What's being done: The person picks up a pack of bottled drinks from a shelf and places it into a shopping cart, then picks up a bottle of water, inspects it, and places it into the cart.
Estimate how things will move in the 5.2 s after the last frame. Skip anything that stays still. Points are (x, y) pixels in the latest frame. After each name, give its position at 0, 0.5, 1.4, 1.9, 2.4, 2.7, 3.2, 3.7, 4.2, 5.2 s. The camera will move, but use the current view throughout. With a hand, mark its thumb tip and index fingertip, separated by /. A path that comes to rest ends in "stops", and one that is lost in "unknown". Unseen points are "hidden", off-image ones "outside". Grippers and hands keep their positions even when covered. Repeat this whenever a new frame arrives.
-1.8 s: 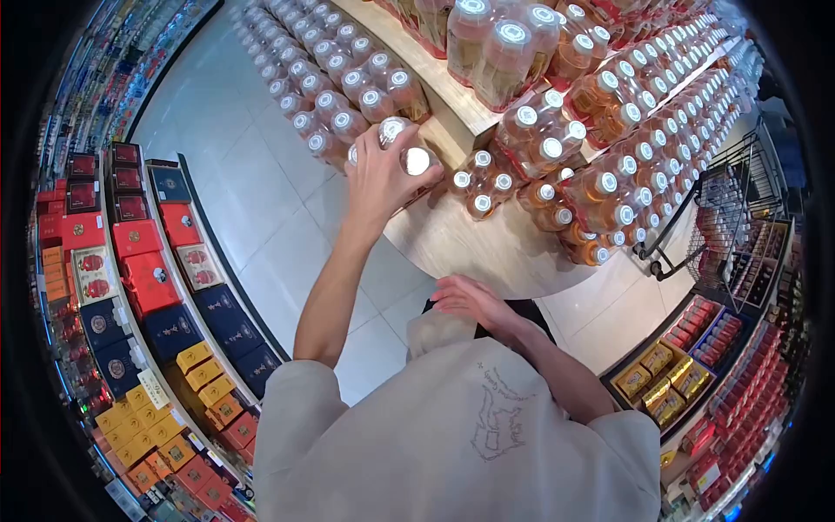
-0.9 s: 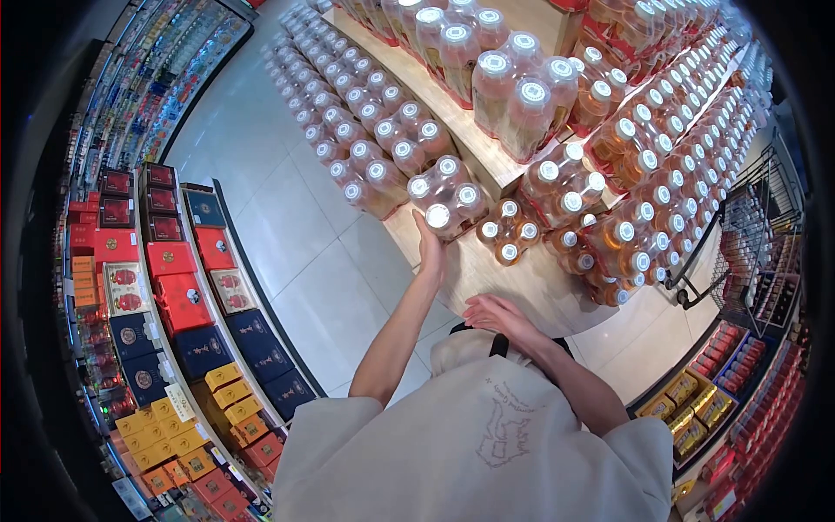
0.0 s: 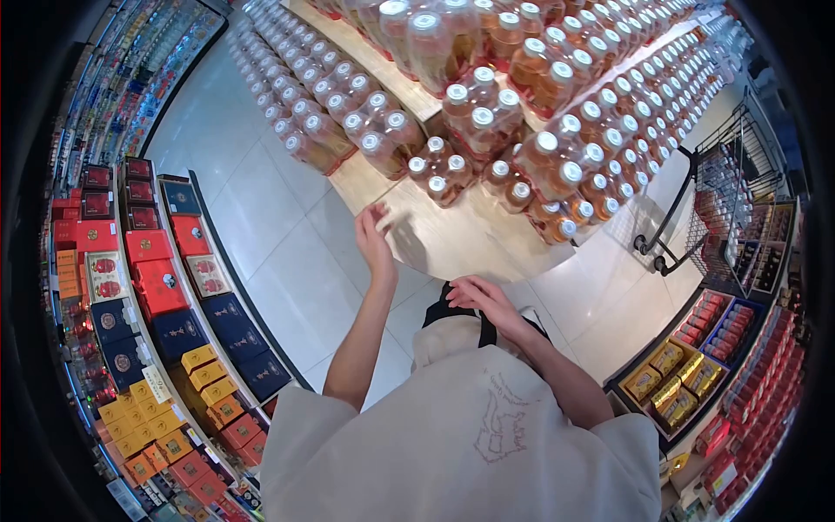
four-pack of large pale drink bottles: hidden (721, 253) (721, 253) (724, 252) (712, 251) (712, 252) (712, 250) (710, 251) (712, 259) (756, 261)
left hand: (364, 211)/(375, 206) (607, 388)/(591, 386) (739, 291)/(738, 290) (756, 273)/(756, 271) (762, 266)/(761, 263) (763, 267)/(761, 264) (760, 270)/(758, 267) (758, 270)/(758, 266) (757, 266)/(757, 263) (761, 225)/(765, 232)
right hand: (463, 283)/(451, 288) (646, 354)/(633, 348) (738, 309)/(734, 304) (738, 257)/(747, 251) (722, 247)/(731, 234) (724, 252)/(731, 239) (723, 249)/(728, 239) (724, 241)/(726, 236) (727, 253)/(727, 245) (791, 275)/(793, 249)

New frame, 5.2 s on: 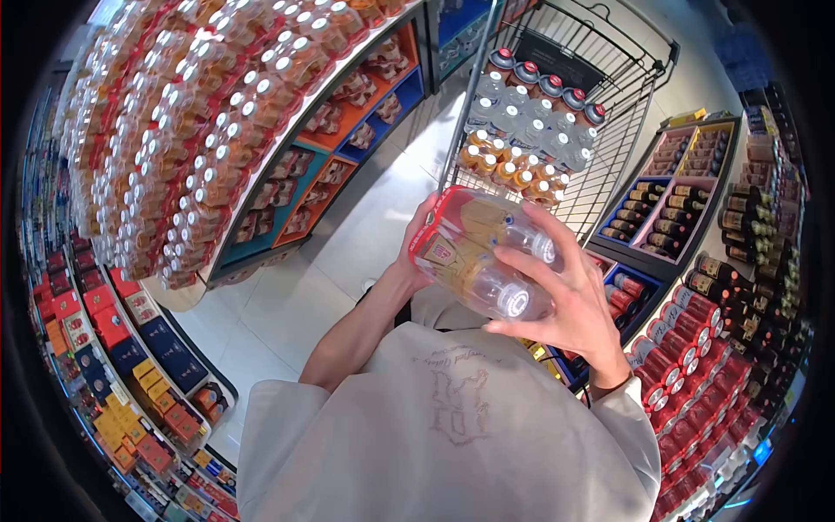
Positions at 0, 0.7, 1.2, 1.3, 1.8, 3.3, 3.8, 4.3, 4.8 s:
four-pack of large pale drink bottles: (483, 254) (229, 383) (185, 393) (180, 384) (131, 358) (114, 275) (117, 268) (127, 262) (113, 280)
left hand: (433, 193)/(484, 198) (242, 338)/(258, 319) (190, 376)/(191, 353) (193, 369)/(189, 351) (155, 355)/(153, 339) (131, 275)/(135, 273) (133, 264)/(140, 260) (132, 267)/(139, 264) (146, 326)/(151, 331)
right hand: (497, 325)/(504, 253) (243, 416)/(204, 357) (171, 389)/(174, 351) (173, 389)/(178, 349) (133, 351)/(137, 328) (113, 281)/(124, 265) (112, 275)/(127, 266) (117, 280)/(130, 272) (146, 330)/(150, 327)

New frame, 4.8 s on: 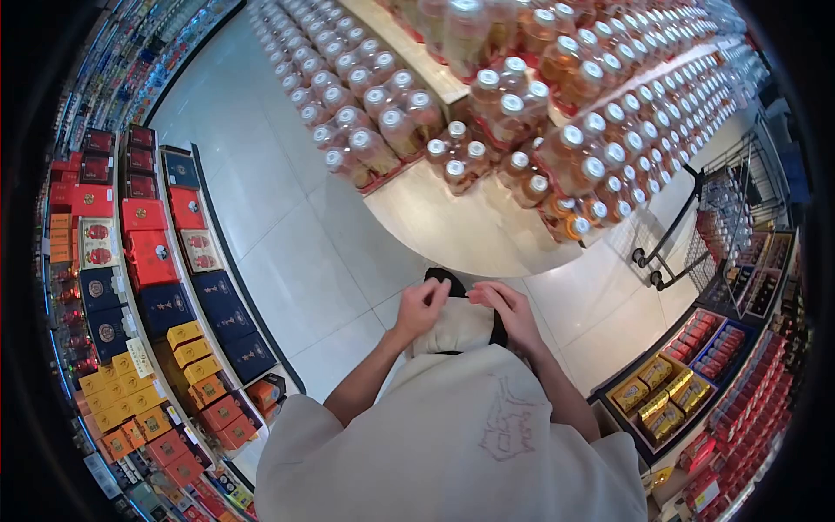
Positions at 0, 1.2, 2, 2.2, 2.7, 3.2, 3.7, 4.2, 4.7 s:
four-pack of small amber drink bottles: (706, 224) (706, 224) (706, 224) (706, 224) (705, 223) (700, 226) (726, 237) (767, 265) (768, 246)
left hand: (441, 281)/(434, 293) (721, 325)/(714, 321) (755, 291)/(756, 287) (742, 269)/(745, 259) (714, 235)/(720, 219) (708, 239)/(715, 221) (736, 250)/(740, 229) (790, 271)/(788, 249) (790, 246)/(772, 212)
right hand: (486, 288)/(473, 286) (719, 338)/(714, 332) (758, 302)/(754, 299) (761, 296)/(757, 293) (751, 285)/(748, 284) (750, 289)/(746, 288) (749, 291)/(745, 288) (781, 278)/(766, 259) (792, 273)/(778, 243)

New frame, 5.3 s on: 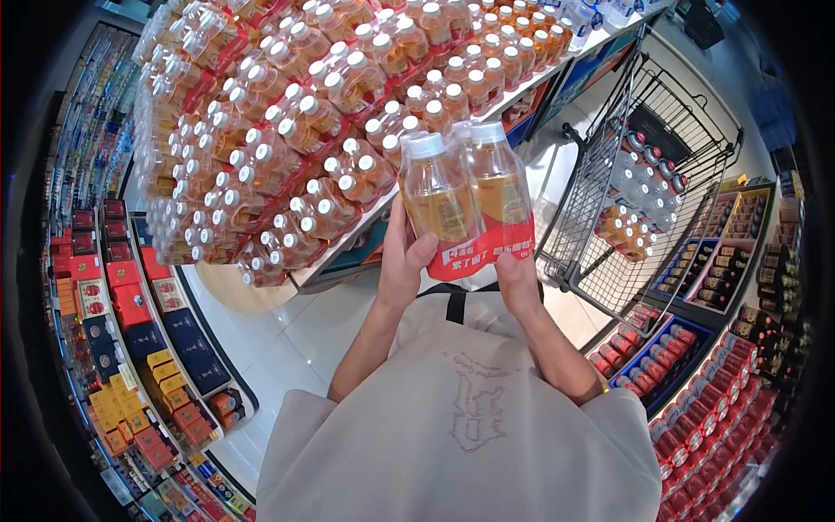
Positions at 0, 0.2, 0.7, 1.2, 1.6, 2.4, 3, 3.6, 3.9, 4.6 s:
four-pack of small amber drink bottles: (466, 202) (441, 207) (470, 125) (541, 59) (509, 107) (327, 349) (232, 341) (189, 305) (186, 284) (186, 266)
left hand: (431, 235)/(420, 184) (396, 234)/(404, 185) (471, 169)/(427, 118) (553, 81)/(502, 48) (509, 137)/(459, 71) (354, 373)/(286, 342) (256, 357)/(224, 339) (201, 321)/(185, 302) (196, 293)/(183, 280) (201, 276)/(184, 259)
right hand: (492, 254)/(498, 203) (463, 260)/(479, 206) (507, 167)/(505, 121) (564, 110)/(560, 81) (523, 173)/(500, 119) (375, 363)/(339, 312) (260, 359)/(248, 311) (210, 321)/(211, 286) (207, 299)/(214, 278) (228, 318)/(235, 313)

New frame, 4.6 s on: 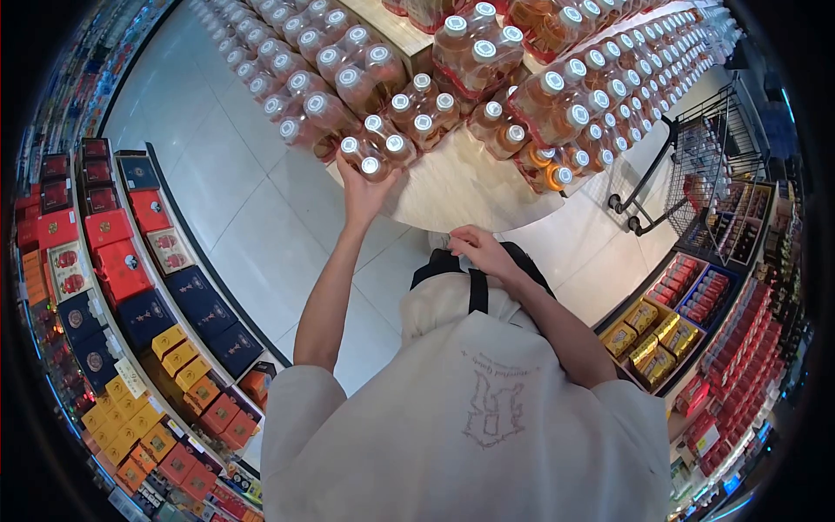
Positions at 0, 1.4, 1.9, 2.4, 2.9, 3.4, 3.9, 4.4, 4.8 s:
four-pack of small amber drink bottles: (378, 149) (462, 153) stops
left hand: (400, 171)/(347, 141) (491, 176)/(421, 157) (528, 227)/(508, 219) (674, 263)/(669, 262) (725, 218)/(720, 218) (739, 226)/(737, 224) (731, 221)/(728, 217) (713, 205)/(711, 198) (707, 203)/(709, 185)
right hand: (453, 242)/(450, 237) (541, 254)/(533, 249) (595, 255)/(586, 251) (670, 249)/(666, 243) (730, 237)/(728, 232) (728, 218)/(726, 217) (706, 200)/(711, 194) (704, 205)/(709, 199) (703, 217)/(709, 209)

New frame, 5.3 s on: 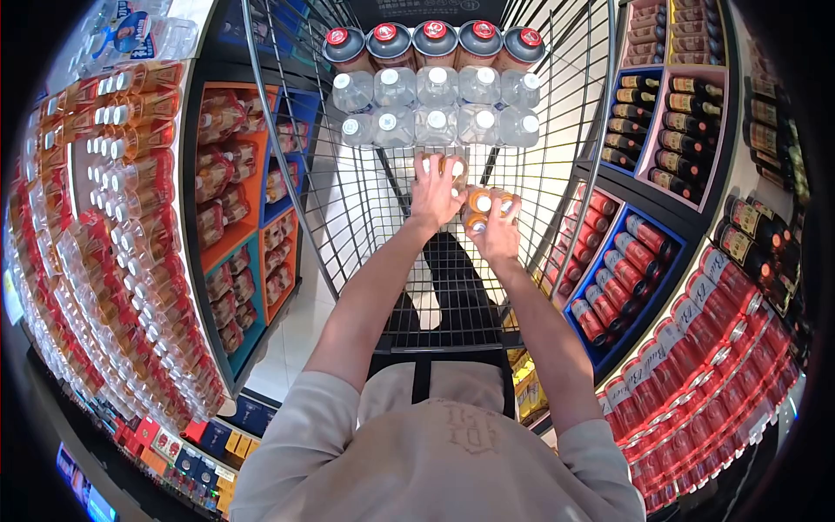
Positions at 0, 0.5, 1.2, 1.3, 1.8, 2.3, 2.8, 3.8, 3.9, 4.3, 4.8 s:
four-pack of small amber drink bottles: (440, 175) (425, 223) (322, 380) (312, 401) (304, 453) (285, 463) (234, 466) (191, 417) stops
four-pack of small amber drink bottles: (492, 213) (492, 214) (422, 337) (390, 386) (288, 456) (259, 463) (225, 456) (203, 426) (204, 425) (202, 429) (212, 414)
left hand: (465, 194)/(455, 158) (437, 231)/(399, 197) (285, 420)/(276, 379) (274, 438)/(266, 399) (287, 477)/(288, 452) (290, 490)/(279, 464) (233, 478)/(232, 471) (194, 422)/(181, 418) (194, 426)/(179, 421) (204, 427)/(193, 419) (198, 423)/(185, 418)
right hand: (471, 233)/(495, 196) (470, 231)/(496, 196) (429, 373)/(460, 308) (402, 423)/(423, 363) (303, 472)/(279, 447) (270, 471)/(244, 455) (234, 463)/(214, 448) (215, 433)/(197, 422) (217, 431)/(197, 421) (218, 440)/(201, 433) (218, 431)/(222, 411)

